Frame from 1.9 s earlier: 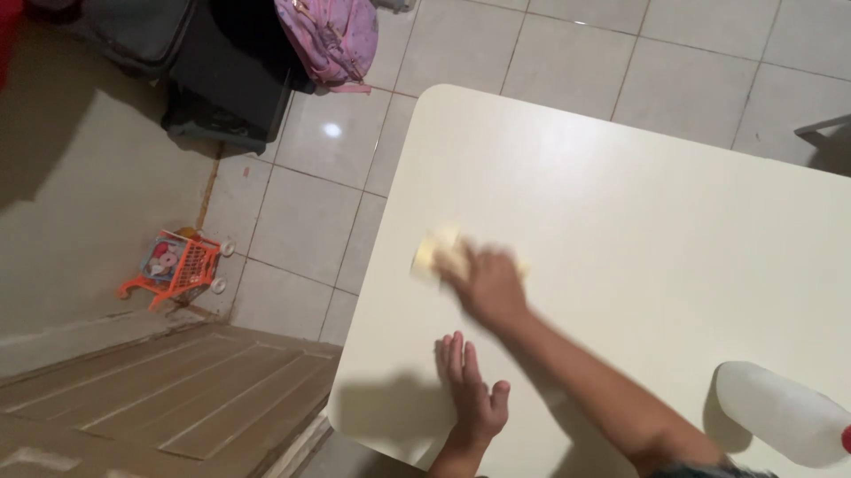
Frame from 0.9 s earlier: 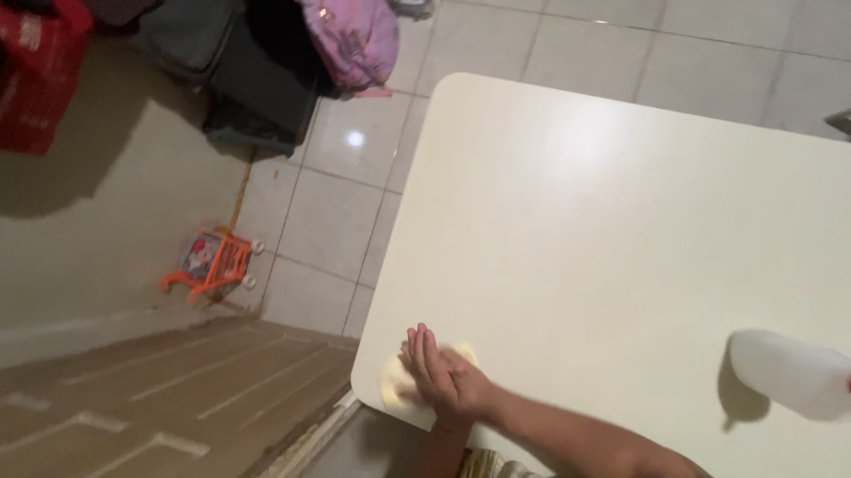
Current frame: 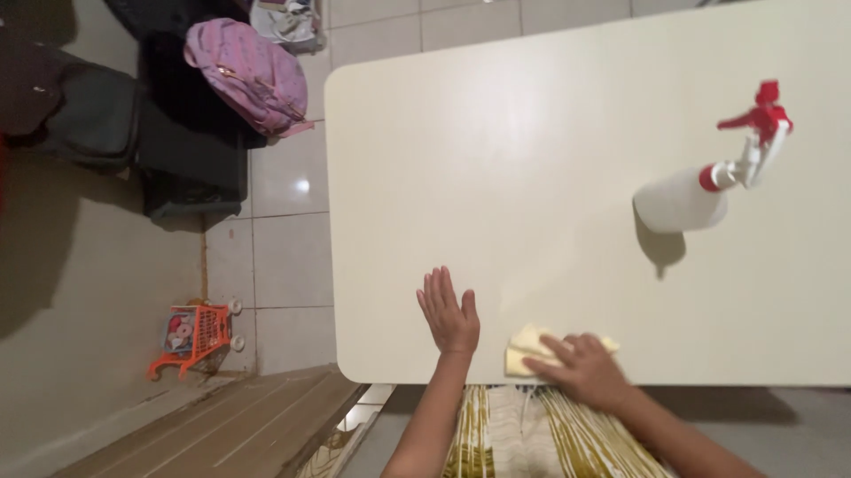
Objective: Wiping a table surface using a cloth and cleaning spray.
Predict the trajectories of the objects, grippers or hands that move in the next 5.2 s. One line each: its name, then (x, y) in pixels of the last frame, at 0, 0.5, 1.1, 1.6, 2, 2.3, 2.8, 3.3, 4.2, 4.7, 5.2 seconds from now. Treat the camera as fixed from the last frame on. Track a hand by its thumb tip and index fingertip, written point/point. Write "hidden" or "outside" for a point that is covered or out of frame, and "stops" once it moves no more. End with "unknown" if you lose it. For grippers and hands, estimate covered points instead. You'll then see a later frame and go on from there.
yellow cloth: (545, 352) (525, 252) (545, 309) (653, 293) (649, 293) (663, 283) (702, 175) (617, 254) (576, 253) (523, 249) (663, 168)
white spray bottle with red nozzle: (695, 193) (695, 193) (695, 193) (695, 193) (695, 193) (658, 179) (525, 284) (493, 293) (486, 271) (490, 282) (516, 299)
left hand: (468, 292)/(441, 270) (472, 290)/(451, 269) (470, 291)/(453, 269) (476, 277)/(460, 263) (720, 205)/(676, 132) (692, 174)/(681, 152) (549, 255)/(545, 223) (529, 273)/(512, 274) (506, 245)/(489, 227) (514, 256)/(497, 236) (547, 282)/(533, 262)
right hand: (543, 365)/(529, 351) (520, 271)/(522, 249) (529, 319)/(531, 304) (637, 296)/(672, 296) (619, 307)/(630, 290) (645, 290)/(673, 289) (668, 190)/(678, 168) (602, 275)/(601, 254) (575, 272)/(563, 250) (526, 273)/(503, 256) (646, 186)/(649, 165)

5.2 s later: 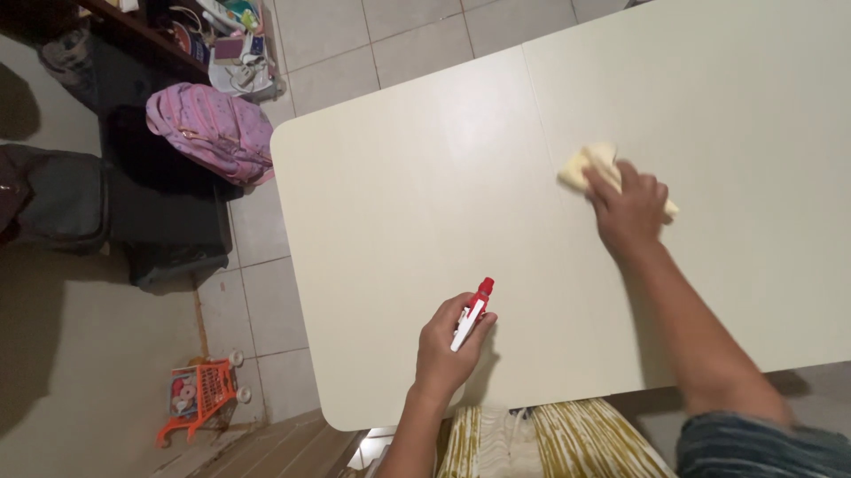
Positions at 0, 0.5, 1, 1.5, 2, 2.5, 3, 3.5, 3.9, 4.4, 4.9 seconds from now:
yellow cloth: (601, 173) (558, 338) (593, 282) (562, 187) (516, 362) (528, 291) (621, 243) (701, 254) (611, 286) (681, 219) (810, 133)
white spray bottle with red nozzle: (463, 339) (473, 342) (469, 364) (425, 332) (382, 255) (379, 246) stops
left hand: (492, 316)/(477, 296) (506, 318)/(489, 299) (515, 331)/(499, 322) (441, 295)/(427, 281) (377, 220)/(337, 203) (457, 329)/(439, 305) (461, 330)/(441, 302) (472, 317)/(445, 292) (573, 247)/(550, 219) (595, 238)/(568, 213) (596, 239)/(574, 213)
right hand: (589, 194)/(587, 173) (559, 358)/(537, 345) (576, 298)/(604, 276) (541, 210)/(537, 189) (515, 382)/(495, 374) (518, 314)/(521, 286) (612, 242)/(628, 257) (678, 266)/(689, 245) (608, 304)/(602, 286) (666, 228)/(683, 220) (784, 133)/(813, 122)

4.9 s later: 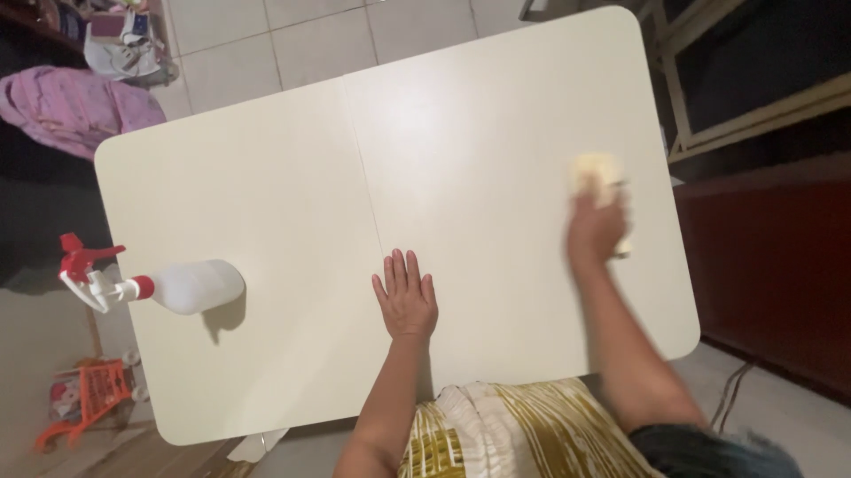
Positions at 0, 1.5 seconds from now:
yellow cloth: (600, 190) (465, 273)
right hand: (579, 189)/(603, 180) (460, 298)/(448, 277)

